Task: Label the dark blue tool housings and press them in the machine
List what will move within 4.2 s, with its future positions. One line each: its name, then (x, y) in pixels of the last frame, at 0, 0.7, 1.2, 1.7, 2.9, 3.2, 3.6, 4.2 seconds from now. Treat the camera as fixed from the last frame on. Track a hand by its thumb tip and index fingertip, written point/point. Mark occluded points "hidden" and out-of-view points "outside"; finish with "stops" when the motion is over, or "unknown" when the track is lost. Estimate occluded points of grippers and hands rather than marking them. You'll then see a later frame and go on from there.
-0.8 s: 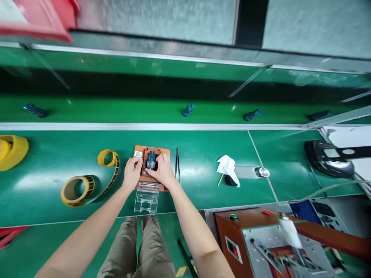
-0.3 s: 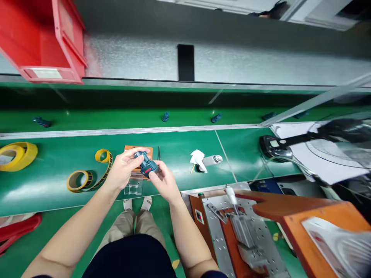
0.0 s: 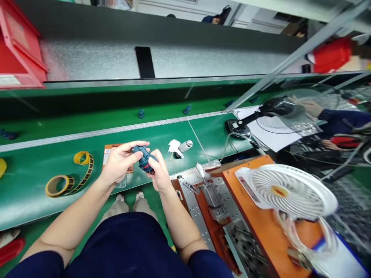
dark blue tool housing: (144, 159) (139, 174) (118, 161) (132, 162) (167, 213) (176, 224) (176, 224) (196, 222)
left hand: (143, 151)/(145, 142) (148, 154)/(144, 163) (128, 143)/(125, 152) (123, 162)/(139, 150) (160, 215)/(171, 210) (166, 225)/(178, 219) (167, 229)/(177, 219) (194, 233)/(197, 217)
right hand: (148, 157)/(151, 161) (142, 176)/(138, 169) (108, 176)/(120, 156) (124, 174)/(137, 155) (167, 221)/(174, 212) (175, 229)/(182, 222) (177, 230)/(179, 223) (236, 251)/(240, 245)

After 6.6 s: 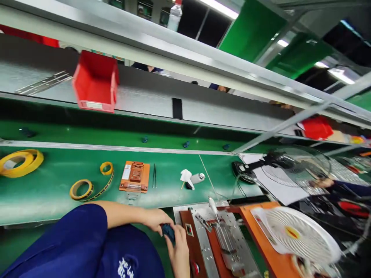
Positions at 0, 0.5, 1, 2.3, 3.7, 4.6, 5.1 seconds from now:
dark blue tool housing: (168, 232) (101, 137) hidden (96, 138) stops
dark blue tool housing: (145, 140) (145, 140) (145, 140) (135, 187) (139, 168) stops
black tweezers: (154, 175) (154, 175) (154, 175) (154, 175) (157, 173) (127, 159) (135, 159)
yellow roll of dark labels: (82, 190) (82, 190) (82, 190) (82, 190) (90, 184) (85, 187) (83, 188)
left hand: (165, 246)/(171, 233) (107, 136)/(103, 137) unknown
right hand: (168, 236)/(169, 226) (136, 199)/(135, 196) (142, 195)/(142, 194) (133, 191)/(138, 170) (158, 179)/(159, 179) (122, 161)/(123, 161) (128, 162)/(130, 162)

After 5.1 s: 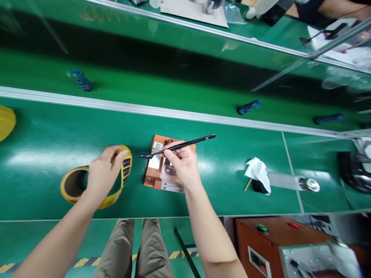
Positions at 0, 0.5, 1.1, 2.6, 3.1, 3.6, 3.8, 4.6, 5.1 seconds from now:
black tweezers: (183, 144) (216, 153) (216, 153) (223, 156) (209, 160) (213, 165) stops
clear hinged jig cover: (172, 175) (172, 175) (172, 175) (172, 175) (178, 198) (165, 204) stops
left hand: (125, 152)/(121, 149) (146, 162)/(141, 147) (172, 191)/(181, 180) (172, 188)/(186, 169) (175, 197)/(191, 194) (169, 163)/(169, 164) (175, 156)/(173, 160) (178, 158)/(175, 160) (178, 157)/(175, 160)
right hand: (165, 150)/(167, 148) (201, 156)/(200, 155) (200, 157)/(199, 156) (209, 156)/(208, 155) (207, 169)/(207, 164) (193, 160)/(189, 164) (188, 158)/(185, 162) stops

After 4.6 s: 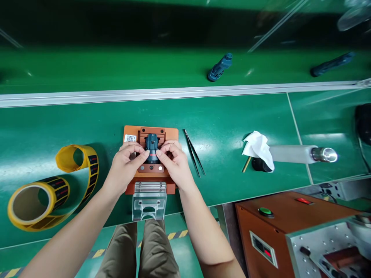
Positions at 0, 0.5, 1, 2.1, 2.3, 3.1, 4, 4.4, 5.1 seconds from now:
right hand: (158, 151)/(160, 155) (157, 151)/(160, 155) (158, 165)/(148, 160) unknown

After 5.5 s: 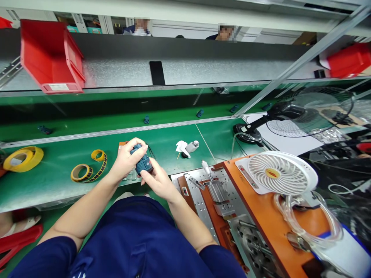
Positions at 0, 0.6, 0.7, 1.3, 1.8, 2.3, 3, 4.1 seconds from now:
dark blue tool housing: (142, 160) (156, 149) (157, 148) (159, 146) (166, 161) (177, 198) (194, 228) (190, 228)
left hand: (147, 146)/(145, 150) (156, 149)/(158, 136) (157, 152)/(159, 136) (153, 134)/(161, 137) (164, 161)/(170, 161) (171, 203)/(181, 195) (190, 240)/(199, 227) (186, 232)/(193, 224)
right hand: (140, 171)/(140, 163) (149, 161)/(159, 147) (150, 159)/(159, 146) (149, 153)/(162, 147) (158, 166)/(167, 160) (176, 200)/(182, 195) (193, 232)/(198, 228) (189, 231)/(195, 228)

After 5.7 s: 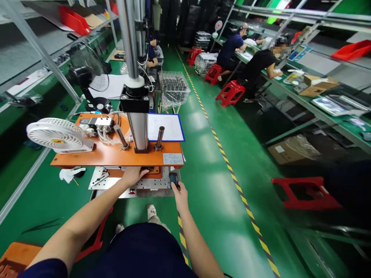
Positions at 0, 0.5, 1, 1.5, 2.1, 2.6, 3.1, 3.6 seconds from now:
dark blue tool housing: (174, 180) (140, 205) (87, 244) outside outside stops

